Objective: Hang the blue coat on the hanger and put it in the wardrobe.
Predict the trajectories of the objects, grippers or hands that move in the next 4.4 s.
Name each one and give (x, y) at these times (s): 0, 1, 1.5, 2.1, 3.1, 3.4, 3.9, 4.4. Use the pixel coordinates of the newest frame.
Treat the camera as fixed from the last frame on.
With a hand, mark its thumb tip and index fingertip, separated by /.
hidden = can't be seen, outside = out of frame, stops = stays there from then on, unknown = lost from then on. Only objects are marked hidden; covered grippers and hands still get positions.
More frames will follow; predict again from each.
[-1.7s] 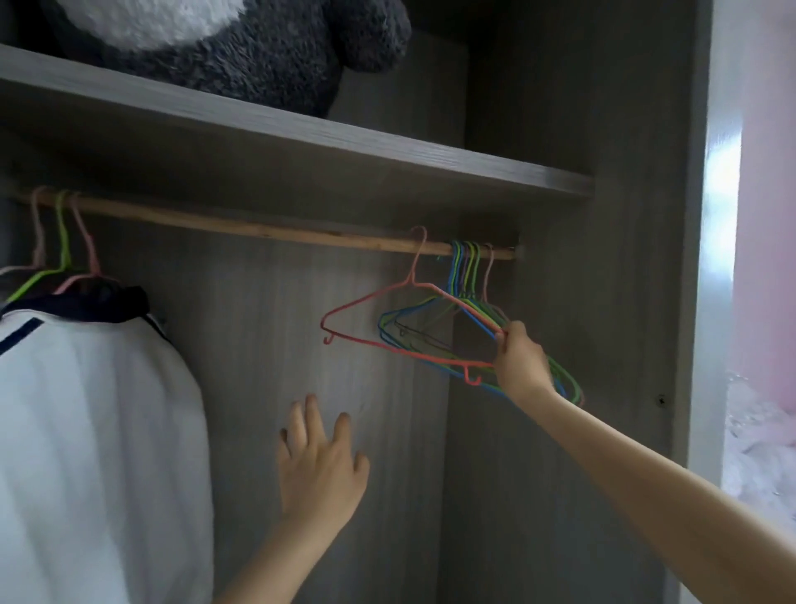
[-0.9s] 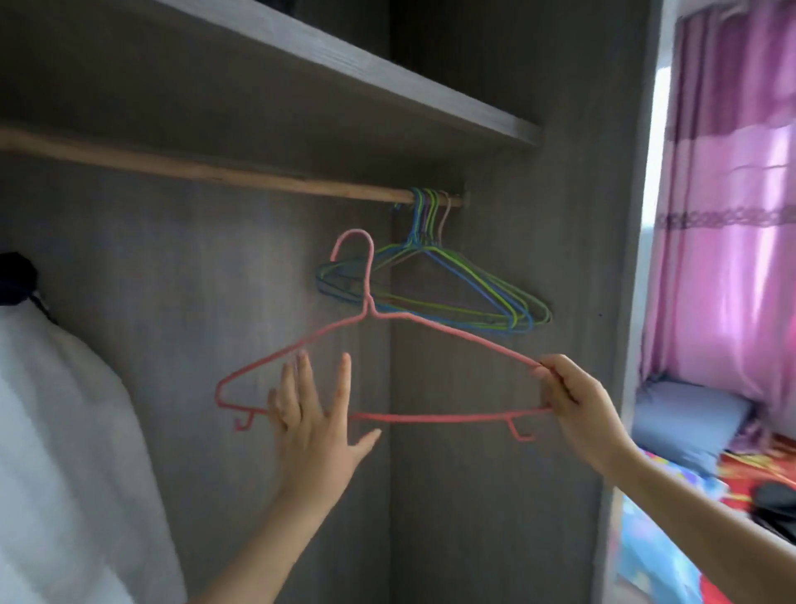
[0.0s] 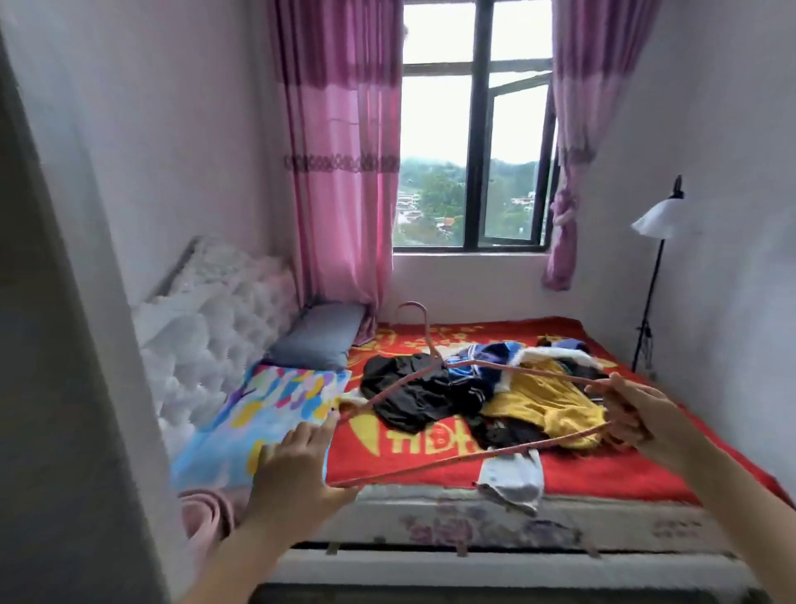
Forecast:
pink plastic hanger: (454, 399) (515, 464) (468, 436) (535, 429) (523, 439) stops
blue and navy jacket: (479, 364) (479, 364) (479, 364) (479, 364) (487, 352) (487, 357) (491, 360) (494, 350)
left hand: (358, 518)/(335, 436) (444, 468)/(435, 430) (412, 445)/(403, 415) (472, 391)/(459, 385) (449, 412)/(444, 416) (457, 411)/(455, 413) (461, 406)/(463, 410) (477, 397)/(479, 399)
right hand: (606, 379)/(589, 398) (595, 459)/(609, 465) (518, 412)/(526, 416) (579, 401)/(584, 391) (484, 377)/(495, 382) (486, 380)/(494, 382) (515, 388)/(511, 384) (533, 369)/(532, 367)

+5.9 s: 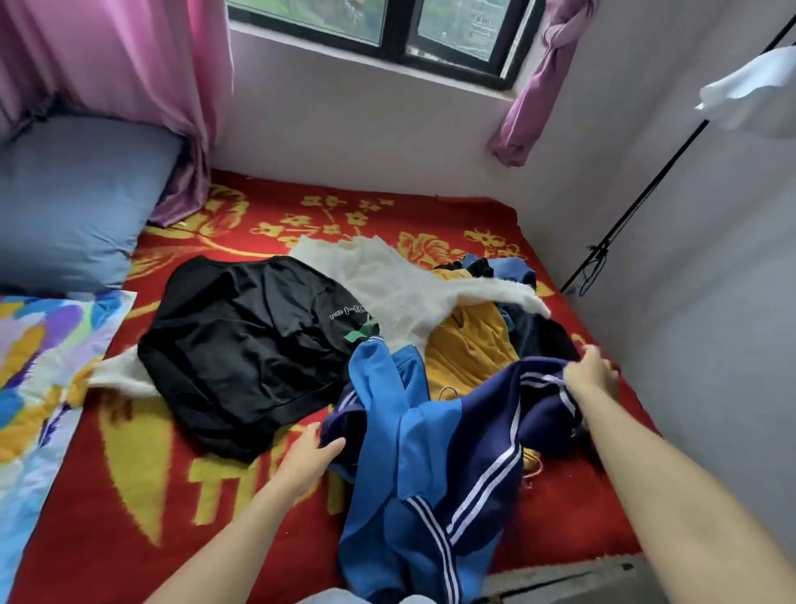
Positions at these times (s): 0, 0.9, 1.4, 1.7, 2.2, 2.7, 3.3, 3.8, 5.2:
blue and navy jacket: (435, 461) (442, 439) (440, 432) (431, 438) (440, 436) (324, 409) (165, 485) (183, 458) outside
left hand: (340, 439)/(322, 425) (356, 560)/(322, 551) (367, 541)/(344, 528) (373, 547)/(353, 516) (357, 465)/(353, 476) (119, 199)/(103, 181) (186, 384)/(170, 407) (94, 428)/(107, 424) unknown
right hand: (577, 369)/(581, 354) (417, 494)/(439, 501) (457, 478)/(461, 484) (473, 482)/(475, 489) (502, 399)/(511, 413) (422, 195)/(431, 218) (194, 302)/(198, 309) (247, 309)/(251, 311) outside

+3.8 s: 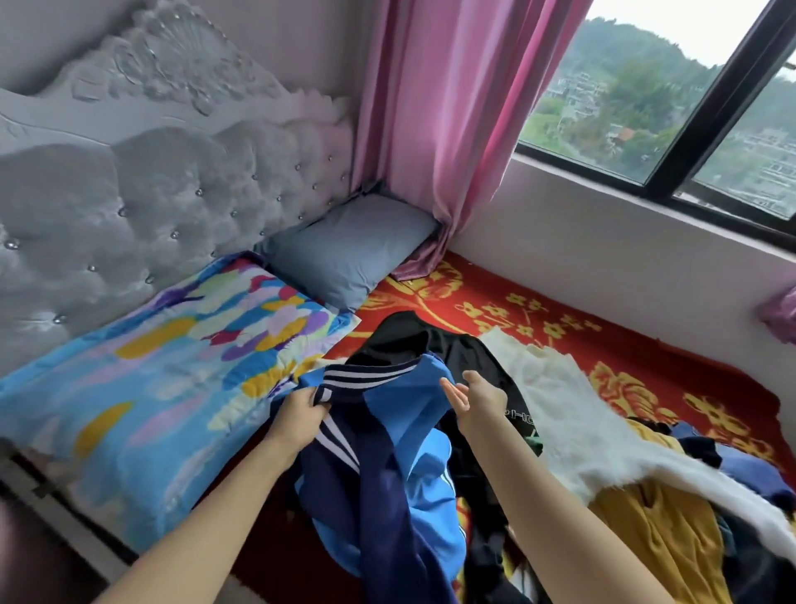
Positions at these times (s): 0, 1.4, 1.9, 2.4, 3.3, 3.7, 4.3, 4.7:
blue and navy jacket: (379, 467) (206, 397) (227, 339) (328, 354) (398, 451) (343, 464) (354, 407) (375, 391)
left hand: (326, 406)/(333, 409) (165, 136)/(157, 39) outside (216, 108)/(214, 58) (355, 296)/(349, 290) (342, 298)/(353, 286) (299, 205)/(298, 181) (392, 168)/(399, 137)
right hand: (456, 374)/(455, 377) (241, 383)/(229, 335) (286, 395)/(280, 367) (443, 353)/(457, 353) (525, 432)/(532, 449) (417, 444)/(429, 407) (451, 403)/(462, 406) (501, 437)/(486, 433)

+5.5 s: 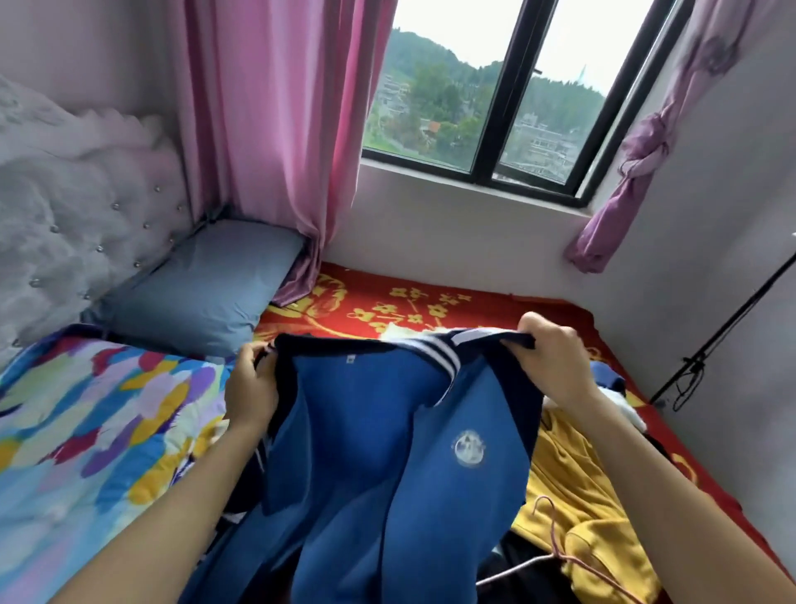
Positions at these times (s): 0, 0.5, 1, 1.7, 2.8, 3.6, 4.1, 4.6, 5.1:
pink plastic hanger: (556, 568) (556, 568) (556, 568) (601, 508) (777, 358) (520, 495) (539, 536) (576, 478) (506, 417)
blue and navy jacket: (373, 467) (354, 512) (394, 521) (425, 516) (396, 522) (326, 532) (328, 516) (340, 492) (327, 460)
left hand: (274, 350)/(266, 350) (340, 409)/(308, 413) (366, 443)/(355, 462) (386, 478)/(386, 488) (363, 413)/(370, 428) (333, 381)/(342, 385) (380, 345)/(388, 347) (381, 334)/(370, 329) (381, 341)/(371, 324)
right hand: (505, 334)/(524, 343) (480, 491)/(492, 503) (511, 510)/(515, 505) (549, 550)/(552, 554) (541, 395)/(555, 427) (517, 373)/(518, 416) (519, 360)/(504, 395) (525, 340)/(514, 395) (499, 342)/(475, 381)

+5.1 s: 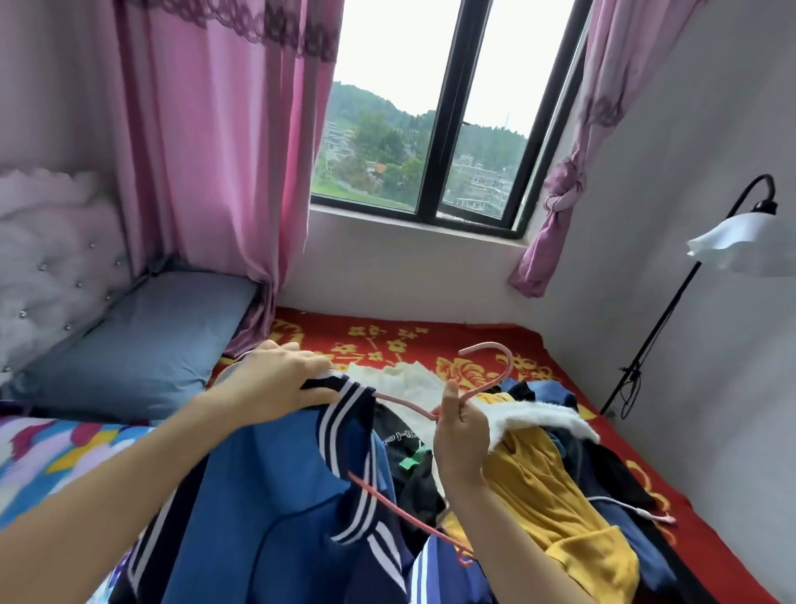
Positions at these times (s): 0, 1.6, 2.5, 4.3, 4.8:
pink plastic hanger: (423, 455) (314, 326) (327, 324) (298, 225) (271, 226)
blue and navy jacket: (292, 517) (287, 453) (306, 424) (306, 351) (287, 346)
left hand: (340, 387)/(330, 370) (226, 302)/(247, 294) (241, 308)/(251, 296) unknown
right hand: (451, 376)/(432, 416) (423, 416)/(407, 402) (468, 365)/(465, 368) (486, 213)/(453, 232) (432, 249)/(455, 243)

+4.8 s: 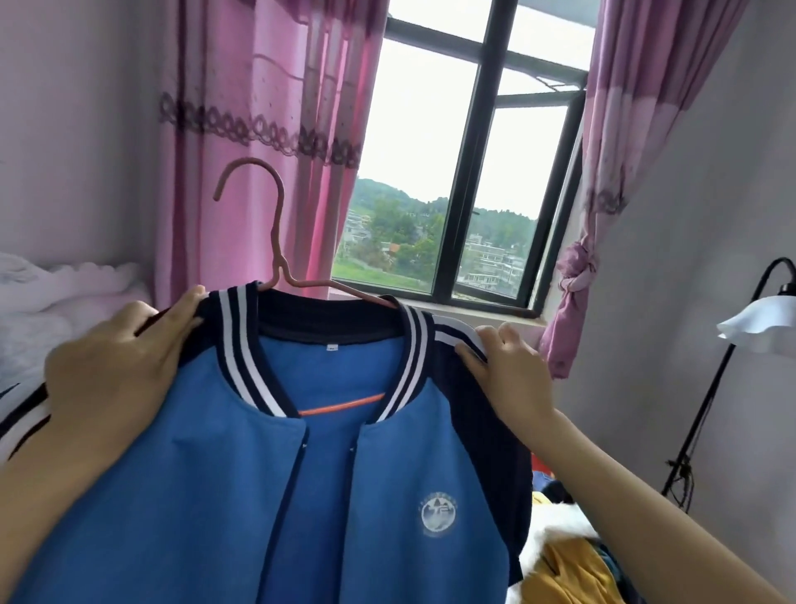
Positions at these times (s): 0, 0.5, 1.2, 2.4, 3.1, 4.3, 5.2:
pink plastic hanger: (296, 336) (294, 324) (293, 406) hidden hidden hidden hidden
blue and navy jacket: (305, 467) (307, 460) (302, 554) hidden hidden hidden hidden
left hand: (191, 316)/(204, 266) (182, 300)/(192, 274) (194, 389)/(245, 382) unknown
right hand: (456, 351)/(479, 345) (433, 321)/(446, 331) (346, 362)/(388, 376) unknown

